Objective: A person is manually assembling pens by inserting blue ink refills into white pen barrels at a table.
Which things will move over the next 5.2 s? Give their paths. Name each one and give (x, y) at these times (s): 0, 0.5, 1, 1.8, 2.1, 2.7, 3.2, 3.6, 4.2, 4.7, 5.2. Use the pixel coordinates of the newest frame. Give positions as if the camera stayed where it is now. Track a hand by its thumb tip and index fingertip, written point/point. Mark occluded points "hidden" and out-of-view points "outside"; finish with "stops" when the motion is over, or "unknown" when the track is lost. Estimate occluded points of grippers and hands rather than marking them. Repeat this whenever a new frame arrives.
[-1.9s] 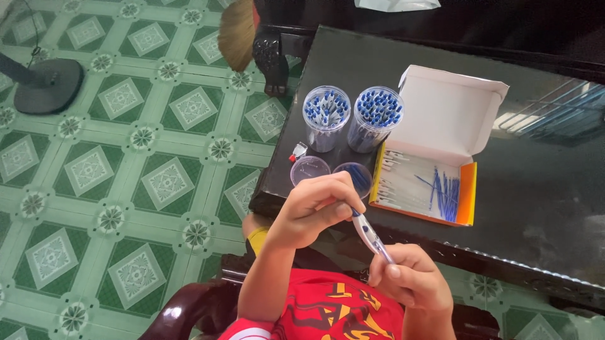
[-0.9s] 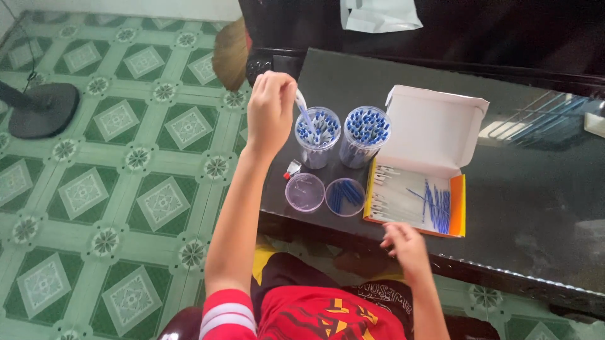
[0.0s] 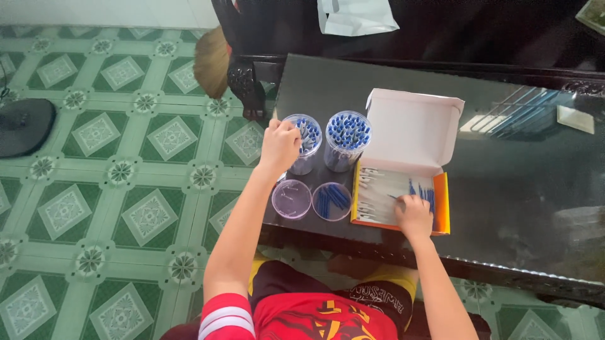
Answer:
white pen barrel: hidden hidden (403, 185) (353, 234) (341, 237) (339, 232) (338, 236) (328, 266) (327, 261) (340, 238) (343, 237)
thin blue ink refill: hidden hidden hidden hidden hidden hidden hidden hidden (410, 198) (407, 221) (400, 221)
left hand: (299, 135)/(297, 138) (298, 130)/(291, 130) (292, 200)/(293, 195) (284, 203)/(284, 199) (286, 199)/(285, 195) (329, 206)/(333, 201) (332, 215)/(336, 216) (334, 227)/(337, 225) (346, 227)/(348, 219) (357, 228)/(352, 204) (363, 229)/(363, 214)
right hand: (394, 205)/(397, 200) (395, 206)/(398, 205) (423, 201)/(426, 200) (344, 271)/(338, 249) (347, 254)/(334, 251) (345, 251)/(337, 241) (343, 255)/(335, 249) (411, 206)/(411, 203) (410, 206)/(407, 199) (442, 229)/(399, 218) (408, 215)/(392, 219)

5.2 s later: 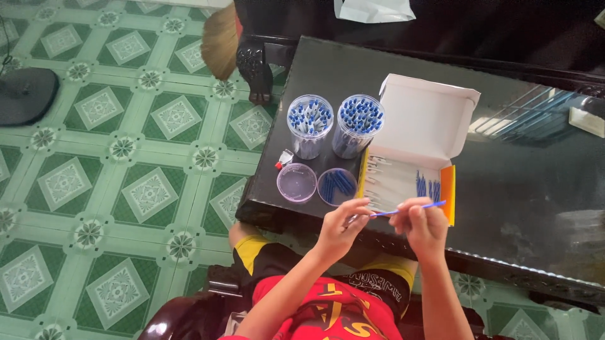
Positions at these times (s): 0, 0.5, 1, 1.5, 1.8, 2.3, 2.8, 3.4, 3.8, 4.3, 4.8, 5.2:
white pen barrel: (348, 223) hidden hidden hidden hidden (315, 224) (309, 226) (309, 228) (307, 230) (309, 230) (302, 226) (313, 238)
thin blue ink refill: (406, 210) (337, 192) (300, 186) (338, 190) (349, 195) (355, 199) (359, 206) (354, 210) (354, 211) (360, 215) (358, 220) hidden
short blue pen plunger: hidden hidden hidden (358, 172) (379, 172) (382, 196) (383, 202) (381, 205) (381, 207) (386, 213) (374, 221) (365, 228)
left hand: (368, 217)/(370, 201) (329, 206)/(334, 200) (296, 206)/(298, 200) (322, 208)/(327, 203) (330, 211)/(335, 207) (334, 210)/(340, 208) (336, 214)/(341, 212) (333, 216)/(339, 214) (332, 218)/(338, 216) (337, 220)/(342, 218) (334, 220)/(340, 218) (360, 235)/(361, 218)
right hand: (415, 204)/(398, 208) (361, 200)/(359, 190) (338, 188)/(343, 184) (358, 174)/(356, 171) (378, 174)/(375, 169) (386, 199)/(376, 189) (390, 204)/(378, 196) (387, 206)/(375, 200) (386, 206)/(373, 199) (394, 214)/(383, 206) (388, 216)/(376, 214) (370, 209)/(356, 211)

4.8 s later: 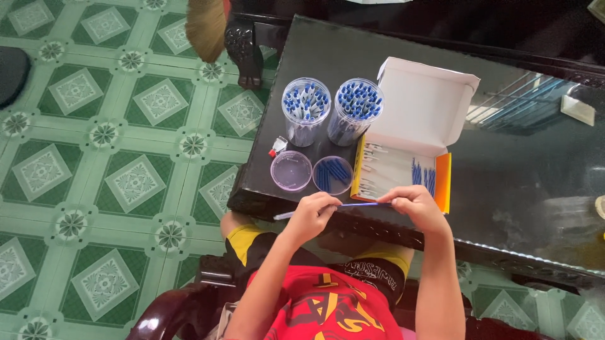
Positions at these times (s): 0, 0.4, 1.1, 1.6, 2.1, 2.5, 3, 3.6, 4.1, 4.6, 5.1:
white pen barrel: (302, 212) (313, 224) (325, 222) (318, 203) (330, 202) (333, 183) (312, 103) hidden hidden hidden hidden
short blue pen plunger: (375, 206) (366, 213) hidden hidden (318, 181) hidden hidden hidden hidden hidden hidden
white pen barrel: hidden hidden hidden hidden hidden hidden hidden hidden hidden (445, 197) (401, 202)
left hand: (335, 205)/(341, 204) (361, 221)/(362, 203) (327, 191)/(326, 177) (313, 177)/(306, 163) (313, 171)/(326, 175) (311, 141)/(321, 147) (307, 77)/(304, 84) (277, 99)/(277, 94) (313, 176)/(312, 170) (295, 166)/(292, 165) (291, 167)/(294, 163)
right hand: (390, 201)/(378, 199) (370, 194)/(356, 196) (330, 219)/(322, 213) (332, 224)/(321, 224) (348, 224)/(334, 228) (367, 208)/(349, 203) (413, 182)/(422, 176) (398, 189)/(400, 183) (396, 185)/(398, 184) (438, 214)/(439, 203) (393, 206)/(395, 196)

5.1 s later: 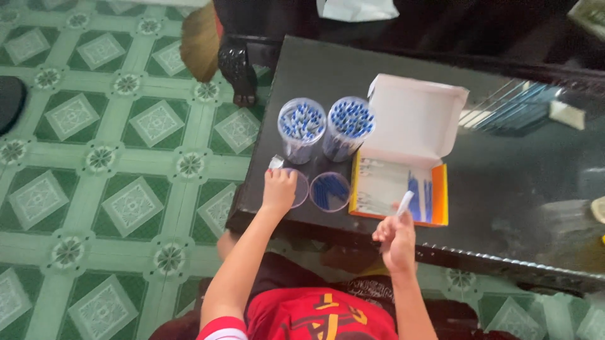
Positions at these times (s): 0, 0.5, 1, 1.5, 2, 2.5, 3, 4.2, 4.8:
white pen barrel: (400, 213) (378, 229) (365, 229) (365, 233) (356, 250) (350, 251) (301, 230) (287, 209) (294, 217)
thin blue ink refill: hidden hidden hidden hidden hidden hidden hidden (442, 188) (411, 187)
left hand: (289, 183)/(291, 179) (307, 191)/(310, 188) (357, 221)/(362, 219) (356, 228)/(361, 220) (351, 225)/(357, 211) (354, 236)/(361, 225) (288, 215)/(292, 205) (324, 194)/(318, 199) (325, 195)/(321, 199)
right hand: (392, 217)/(394, 207) (374, 217)/(371, 201) (364, 235)/(355, 224) (364, 236)/(361, 246) (351, 234)/(341, 230) (348, 237)/(348, 239) (413, 194)/(421, 190) (429, 194)/(430, 195) (409, 180)/(412, 176)

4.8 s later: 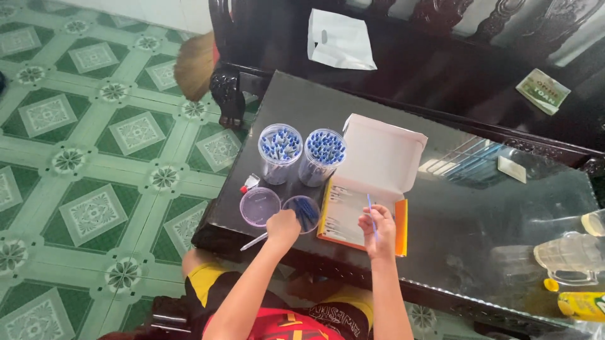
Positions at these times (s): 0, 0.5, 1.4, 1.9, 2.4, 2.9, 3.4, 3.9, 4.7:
white pen barrel: (262, 238) (289, 221) (315, 245) (313, 222) (328, 242) (330, 254) (327, 256) (326, 246) (331, 236)
thin blue ink refill: (372, 217) (334, 215) (333, 223) (332, 211) (367, 205) (369, 213) (376, 217) (361, 212) hidden
short blue pen plunger: hidden (306, 203) (317, 198) (329, 203) (411, 187) (394, 193) (414, 193) (374, 198) (364, 214)
left hand: (294, 219)/(290, 223) (304, 215)/(308, 204) (324, 208)/(320, 196) (331, 211)/(329, 205) (335, 223)/(338, 225) (344, 227)/(347, 224) (354, 224)/(357, 225) (349, 219)/(352, 215) (348, 224)/(352, 223)
right hand: (371, 210)/(374, 207) (334, 219)/(326, 204) (334, 228)/(328, 221) (335, 216)/(330, 218) (390, 201)/(383, 195) (380, 207)/(373, 200) (387, 204)/(399, 189) (358, 211)/(364, 199) (370, 212)/(374, 199)

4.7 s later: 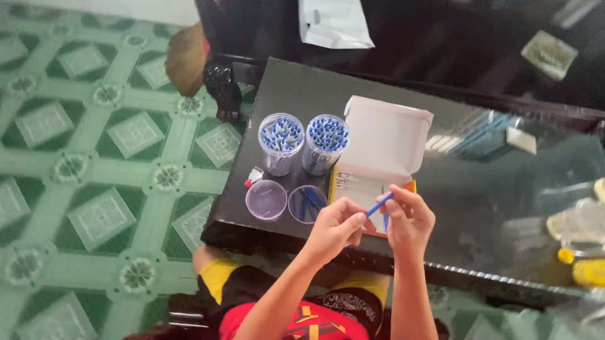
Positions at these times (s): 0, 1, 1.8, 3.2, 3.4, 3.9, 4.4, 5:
white pen barrel: (348, 229) (378, 215) (399, 219) (351, 133) (294, 128) hidden hidden hidden
left hand: (365, 216)/(368, 215) (381, 212)/(384, 196) (376, 229)/(384, 231) (297, 260)/(299, 264) (281, 282)/(280, 287) (274, 279)/(275, 283) (299, 215)/(303, 211) (276, 213)/(273, 196)
right hand: (386, 202)/(389, 188) (389, 209)/(391, 200) (428, 210)/(435, 198) (382, 132)/(397, 128) (302, 127)/(303, 124) (370, 169)/(370, 170) (353, 206)/(357, 191) (365, 204)/(367, 195)

